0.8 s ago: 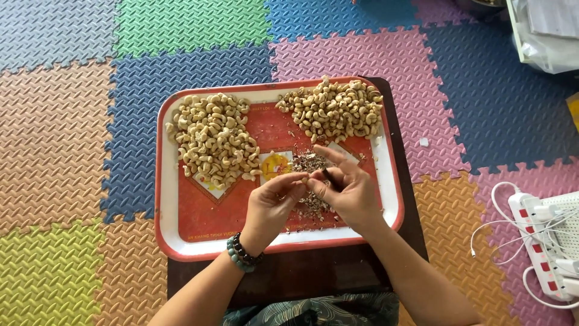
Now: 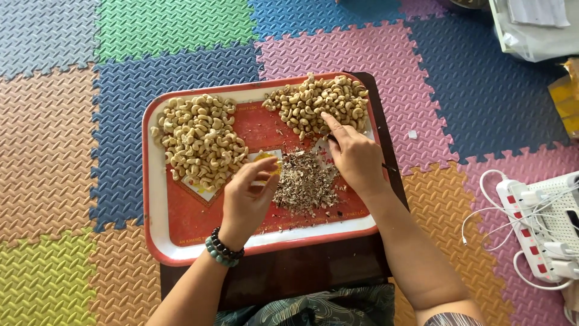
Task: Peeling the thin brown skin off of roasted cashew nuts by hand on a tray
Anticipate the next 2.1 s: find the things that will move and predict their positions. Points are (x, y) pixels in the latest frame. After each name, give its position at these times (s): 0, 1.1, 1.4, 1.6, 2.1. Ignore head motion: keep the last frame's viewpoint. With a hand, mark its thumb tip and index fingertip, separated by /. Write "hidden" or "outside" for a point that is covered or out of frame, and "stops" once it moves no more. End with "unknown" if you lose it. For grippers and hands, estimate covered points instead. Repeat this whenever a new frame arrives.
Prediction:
small black-handled peeling knife: (333, 139) (321, 194) stops
left hand: (277, 177)/(275, 156) (280, 181)/(283, 172) (282, 182)/(286, 175) (283, 183)/(285, 176) (280, 177)/(284, 171)
right hand: (332, 144)/(325, 113) (298, 189)/(287, 179) (301, 191)/(290, 185) (300, 189)/(289, 183) (299, 184)/(290, 176)

